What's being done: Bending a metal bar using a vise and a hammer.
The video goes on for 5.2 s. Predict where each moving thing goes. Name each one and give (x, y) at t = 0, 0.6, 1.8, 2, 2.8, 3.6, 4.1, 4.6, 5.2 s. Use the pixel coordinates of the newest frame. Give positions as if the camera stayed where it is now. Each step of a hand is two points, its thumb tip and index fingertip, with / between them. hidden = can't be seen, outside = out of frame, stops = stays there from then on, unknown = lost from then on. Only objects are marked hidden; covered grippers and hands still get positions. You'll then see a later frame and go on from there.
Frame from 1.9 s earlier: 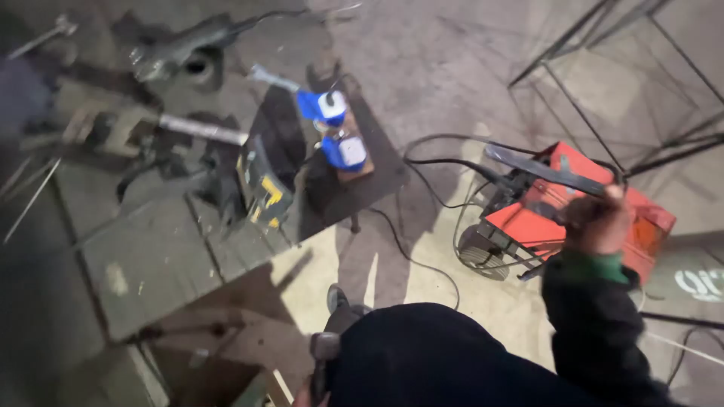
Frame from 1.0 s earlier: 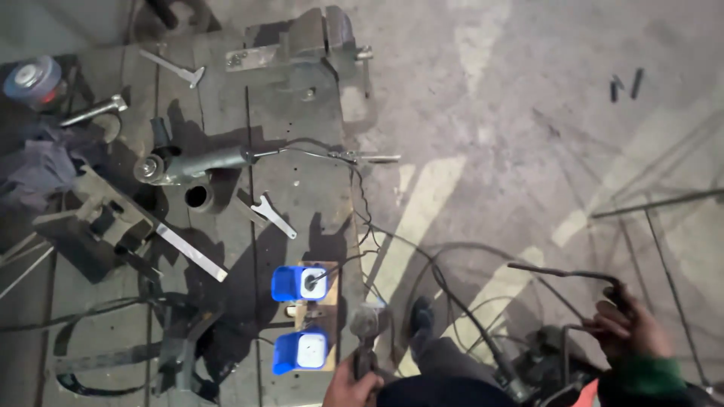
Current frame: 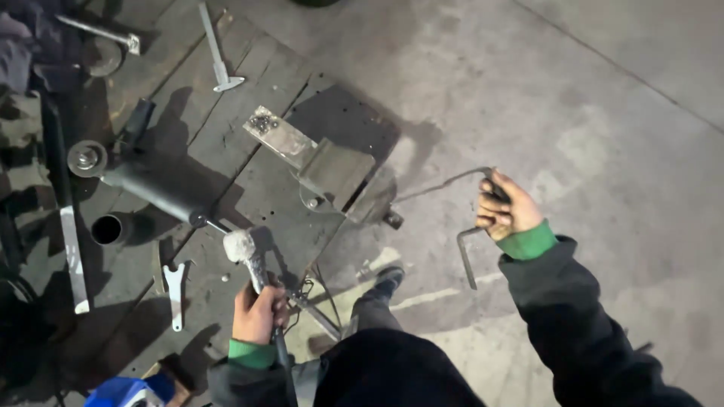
steel club hammer: (259, 283) (307, 243) (316, 220) (316, 200) (323, 209) (336, 197) (338, 193) (356, 202) (362, 210)
bent flat metal bar: (486, 181) (425, 148) (407, 132) (408, 138) (398, 158) (410, 167) (400, 167) (411, 170) (411, 141)
left hand: (277, 288)/(276, 289) (334, 263)/(331, 265) (355, 216)/(349, 232) (358, 196)/(344, 216) (371, 202)/(354, 215) (378, 199)/(365, 214) (369, 199)/(363, 213) (374, 227)/(384, 229) (378, 232)/(386, 233)
right hand: (498, 172)/(491, 191) (423, 128)/(428, 142) (415, 123)/(403, 125) (415, 129)/(403, 132) (420, 131)/(431, 149) (432, 159)/(422, 154) (420, 162)/(407, 159) (428, 160)/(417, 157) (413, 124)/(429, 146)

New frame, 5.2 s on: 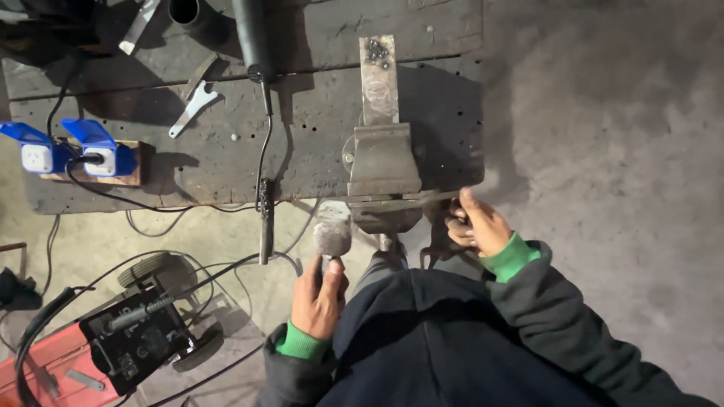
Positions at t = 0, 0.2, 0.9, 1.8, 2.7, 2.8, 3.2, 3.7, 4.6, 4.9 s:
steel club hammer: (330, 249) (298, 229) (309, 147) (294, 157) stops
bent flat metal bar: (450, 201) (457, 197) (451, 204) (451, 198) (457, 196) (462, 202) (465, 202) (620, 204) (446, 205) (464, 201)
steel vise handle: (385, 242) (385, 242) (385, 242) (388, 251) (390, 233) (402, 236) (412, 236) (435, 235) (418, 239) (420, 236)
left hand: (335, 262)/(344, 262) (306, 237)/(309, 247) (318, 157)/(300, 147) (342, 217)/(354, 218) (434, 265)/(441, 248) (473, 268)/(477, 248) (465, 280)/(471, 247) (470, 284)/(469, 248) (449, 235)/(455, 233) (454, 235)/(459, 232)
right hand: (467, 191)/(459, 219) (471, 181)/(465, 214) (461, 186)/(457, 221) (463, 179)/(458, 213) (468, 180)/(464, 214) (474, 186)/(469, 217) (484, 188)/(475, 216) (657, 187)/(622, 231) (455, 186)/(456, 216) (481, 183)/(479, 216)

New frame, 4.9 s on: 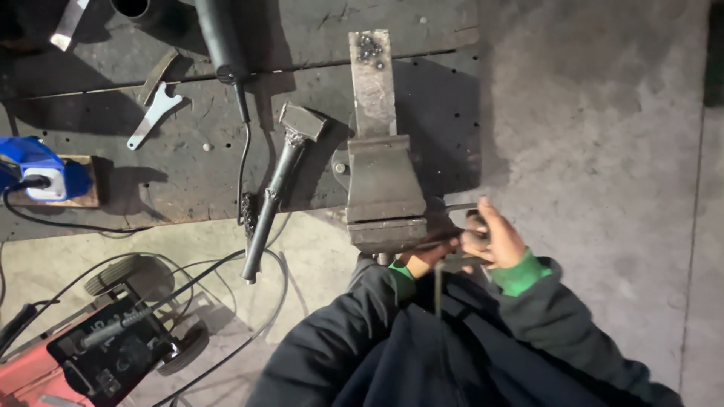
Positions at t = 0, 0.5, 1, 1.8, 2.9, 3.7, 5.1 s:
steel club hammer: (282, 175) (282, 175) (282, 175) (282, 175) (282, 175) (282, 175) (523, 85)
bent flat metal bar: (471, 216) (464, 213) (466, 216) (459, 216) (452, 212) (490, 209) (470, 268)
steel vise handle: (421, 246) (421, 245) (423, 245) (418, 245) (418, 244) (424, 341) (424, 341)
left hand: (455, 243)/(458, 236) (446, 247)/(454, 242) (450, 248)/(458, 244) (449, 240)/(459, 228) (453, 245)/(454, 247) (333, 247)/(334, 241) (433, 316)/(436, 281)
right hand: (489, 198)/(486, 232) (482, 198)/(480, 233) (482, 200)/(478, 233) (475, 200)/(473, 234) (464, 198)/(464, 229) (505, 193)/(482, 209) (517, 142)/(506, 135)

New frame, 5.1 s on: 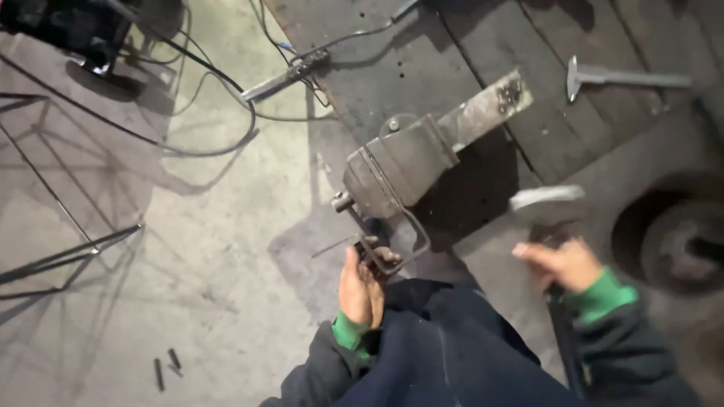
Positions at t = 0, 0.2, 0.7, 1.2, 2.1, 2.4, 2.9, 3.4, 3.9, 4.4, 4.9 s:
steel club hammer: (552, 243) (523, 239) (477, 250) (559, 233) (555, 233) (603, 218) (498, 245) (516, 241) (519, 251) (522, 258) (521, 245)
bent flat metal bar: (405, 260) (403, 262) (421, 265) (423, 268) (425, 266) (424, 264) (428, 267) (433, 257) (432, 264) (437, 259) (442, 257)
left hand: (346, 249)/(376, 239) (342, 246)/(366, 246) (369, 252)/(380, 242) (360, 252)/(378, 233) (347, 254)/(379, 232) (341, 259)/(369, 233) (351, 260)/(379, 235) (349, 266)/(376, 241) (346, 260)/(372, 237) (364, 252)/(380, 228) (351, 263)/(377, 238)
right hand: (525, 248)/(526, 237) (493, 252)/(505, 252) (462, 274)/(473, 274) (526, 250)/(543, 260) (524, 242)/(522, 252) (553, 235)/(553, 248) (477, 278)/(487, 274) (501, 276)/(500, 255) (569, 296)/(571, 279) (537, 299)/(522, 276) (500, 283)/(510, 280)

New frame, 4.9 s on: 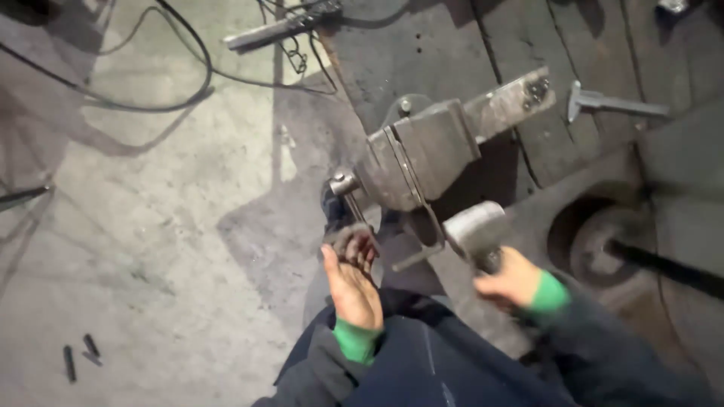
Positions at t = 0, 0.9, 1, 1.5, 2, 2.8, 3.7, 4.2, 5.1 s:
steel club hammer: (486, 254) (543, 247) (464, 253) (478, 264) (480, 277) (492, 238) (488, 215) stops
bent flat metal bar: (416, 257) (412, 261) (413, 255) (418, 259) (423, 265) (413, 264) (413, 264) (360, 272) (422, 300)
steel vise handle: (355, 208) (355, 208) (355, 208) (355, 208) (355, 208) (355, 208) (327, 235) (318, 226) (330, 248)
left hand: (323, 252)/(352, 229) (340, 248)/(354, 223) (332, 242)/(348, 216) (345, 250)/(357, 224) (366, 250)/(374, 225) (367, 278)/(375, 264) (346, 232)/(347, 244) (340, 225)/(345, 232) (335, 245)/(345, 247)
right hand: (464, 288)/(472, 286) (526, 246)/(515, 249) (451, 291)/(462, 286) (506, 273)/(509, 271) (462, 303)/(473, 302) (484, 202)/(476, 208) (432, 239)/(423, 231) (368, 264)/(375, 256) (425, 289)/(424, 283)

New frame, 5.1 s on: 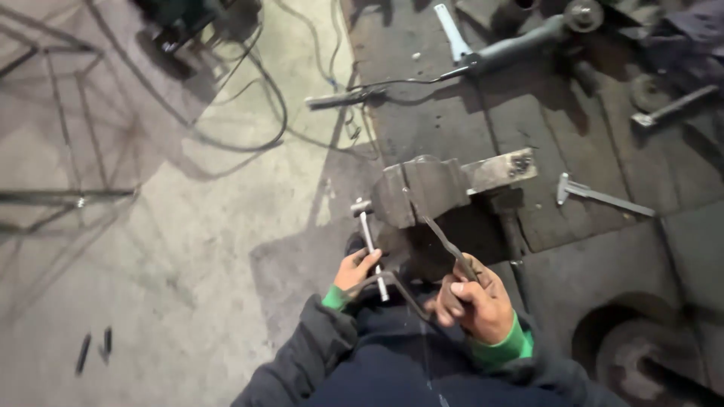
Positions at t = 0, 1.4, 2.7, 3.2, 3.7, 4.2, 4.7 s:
bent flat metal bar: (452, 292) (490, 334) (436, 261) (420, 246) stops
steel vise handle: (372, 251) (405, 235) (371, 247) (374, 235) (373, 232) (376, 227) (410, 208)
left hand: (376, 252)/(385, 256) (478, 339)/(465, 312) (390, 290)/(392, 287) (407, 298)/(415, 287) (409, 296)/(420, 282) (401, 284)/(412, 270) (391, 199)/(389, 182)
right hand: (456, 282)/(455, 276) (489, 366)/(494, 335) (464, 244)/(441, 252) (454, 235)/(433, 239) (459, 236)/(439, 238) (457, 232)/(438, 230) (458, 233)/(437, 236)

